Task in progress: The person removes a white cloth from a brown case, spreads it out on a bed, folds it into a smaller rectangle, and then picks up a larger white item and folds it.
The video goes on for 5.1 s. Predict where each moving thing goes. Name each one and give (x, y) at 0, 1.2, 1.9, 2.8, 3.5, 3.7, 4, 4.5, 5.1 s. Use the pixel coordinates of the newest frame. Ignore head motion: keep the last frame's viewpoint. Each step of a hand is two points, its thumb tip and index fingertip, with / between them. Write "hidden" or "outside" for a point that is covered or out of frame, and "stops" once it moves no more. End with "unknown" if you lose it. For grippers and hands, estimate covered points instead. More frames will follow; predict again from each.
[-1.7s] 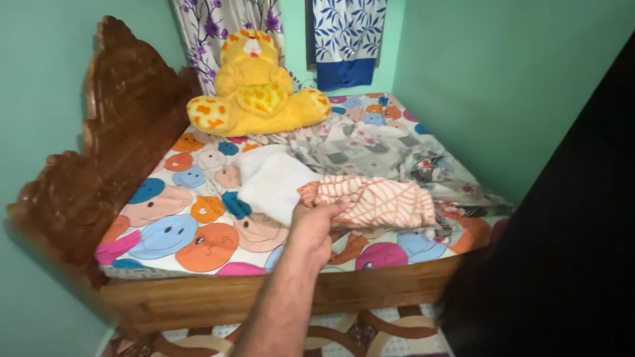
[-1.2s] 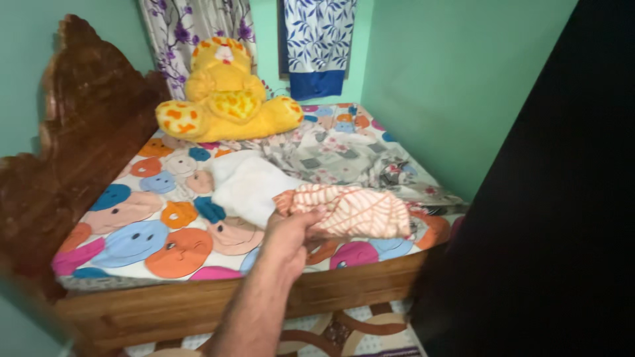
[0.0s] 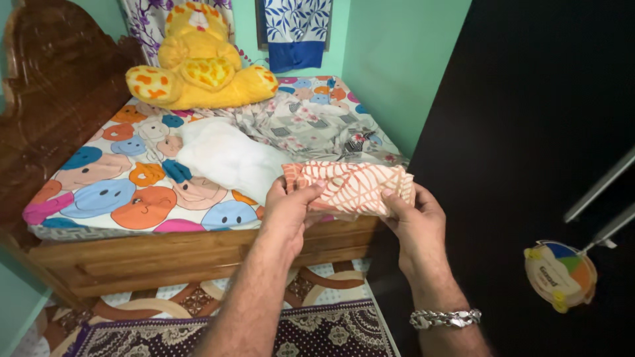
orange and white patterned pillowcase: (349, 187) (329, 223) (326, 272) outside outside outside outside hidden hidden
left hand: (321, 184)/(310, 174) (283, 232)/(277, 211) (266, 268)/(268, 248) (423, 318)/(419, 292) outside outside outside outside unknown
right hand: (390, 191)/(393, 182) (385, 233)/(388, 219) (392, 295)/(397, 268) outside outside outside unknown

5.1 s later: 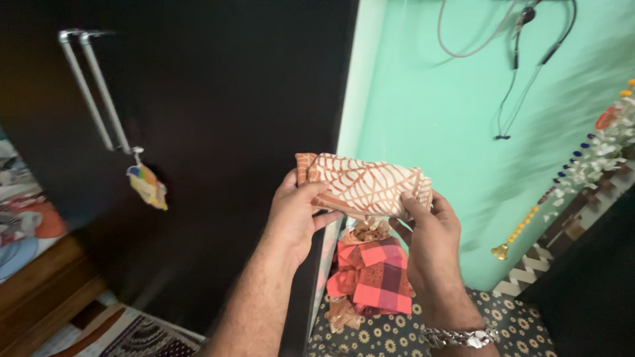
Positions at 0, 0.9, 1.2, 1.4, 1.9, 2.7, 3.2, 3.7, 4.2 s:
orange and white patterned pillowcase: (364, 185) (451, 183) (461, 185) (468, 182) (469, 189) (464, 220) (464, 220) hidden hidden
left hand: (322, 184)/(323, 169) (416, 183)/(415, 173) (429, 180)/(425, 173) (437, 177)/(433, 171) (441, 183)/(437, 179) (445, 185)/(426, 178) (459, 122)/(437, 115) outside unknown
right hand: (408, 196)/(412, 186) (490, 192)/(488, 186) (498, 192)/(497, 186) (503, 190)/(504, 185) (501, 197)/(501, 191) (493, 187)/(497, 184) (500, 134)/(490, 124) outside unknown

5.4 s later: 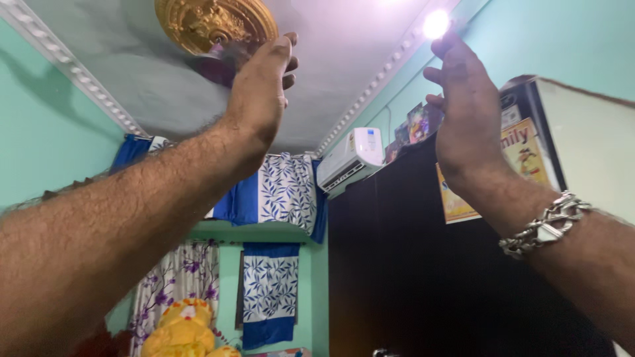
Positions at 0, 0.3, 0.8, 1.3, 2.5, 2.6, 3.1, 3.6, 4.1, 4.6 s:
left hand: (279, 45)/(292, 40) (249, 74)/(258, 65) (203, 107)/(207, 94) (187, 134)/(193, 121) (145, 183)/(158, 175) (145, 187)/(157, 178) (153, 203)/(163, 194) (156, 222)/(163, 213) (153, 231)/(160, 222) (153, 235)/(160, 227)
right hand: (456, 53)/(444, 33) (416, 86)/(409, 69) (360, 121)/(358, 105) (319, 147)/(319, 133) (241, 186)/(250, 174) (239, 190)/(248, 178) (236, 208)/(242, 196) (230, 223)/(235, 213) (219, 232)/(223, 223) (209, 236)/(215, 227)

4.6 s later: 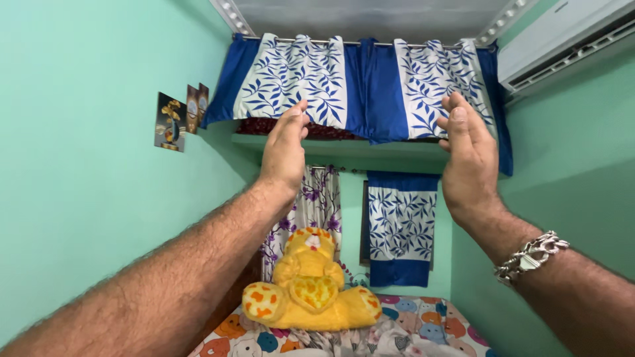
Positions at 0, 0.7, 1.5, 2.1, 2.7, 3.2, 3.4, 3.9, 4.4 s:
white pillow: (301, 354) (301, 354) (301, 354) (301, 354) (301, 354) (301, 354) (301, 354) (301, 354) outside
left hand: (296, 115)/(307, 101) (309, 150)/(314, 139) (316, 197)/(318, 189) (316, 232)/(318, 224) (316, 301)/(314, 297) outside outside outside outside
right hand: (462, 110)/(453, 95) (425, 146)/(422, 133) (398, 192)/(397, 182) (380, 232)/(379, 225) (375, 301)/(376, 297) (369, 344)/(369, 341) (370, 355)/(370, 351) outside outside

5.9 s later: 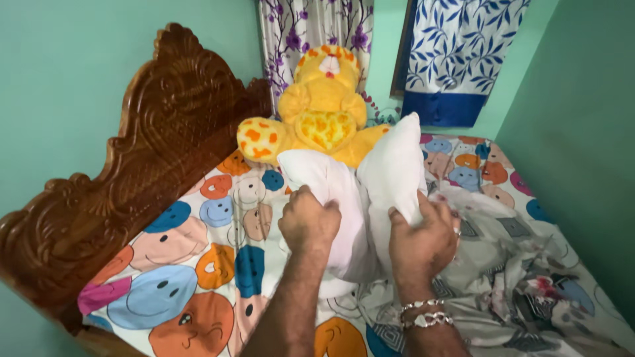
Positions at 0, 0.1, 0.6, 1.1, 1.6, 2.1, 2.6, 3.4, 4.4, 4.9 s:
white pillow: (361, 210) (360, 214) (316, 215) (278, 223) (281, 236) (327, 264) (389, 314) outside hidden hidden
left hand: (332, 206)/(313, 200) (332, 215)/(312, 204) (279, 223)/(267, 205) (242, 225)/(230, 194) (233, 220)/(227, 191) (238, 235)/(232, 201) (265, 277)/(258, 229) (146, 339)/(158, 264) outside unknown
right hand: (391, 215)/(417, 193) (391, 217)/(419, 195) (351, 220)/(377, 197) (312, 229)/(343, 206) (318, 243)/(354, 218) (392, 279)/(440, 253) (469, 329)/(533, 301) outside unknown

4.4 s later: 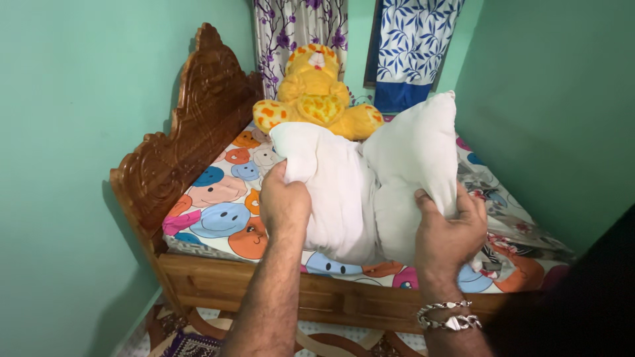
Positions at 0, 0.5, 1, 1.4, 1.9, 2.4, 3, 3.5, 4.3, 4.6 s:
white pillow: (371, 190) (423, 210) (460, 248) (458, 257) (422, 294) (428, 352) outside outside outside hidden
left hand: (293, 183)/(289, 159) (337, 202)/(328, 173) (359, 239)/(344, 205) (354, 251)/(333, 213) (320, 285)/(295, 233) (313, 332)/(295, 274) outside/(348, 319) outside outside unknown
right hand: (418, 195)/(447, 179) (483, 218)/(516, 198) (528, 258)/(567, 238) (535, 268)/(575, 246) (507, 309)/(553, 280) outside/(585, 356) outside outside unknown

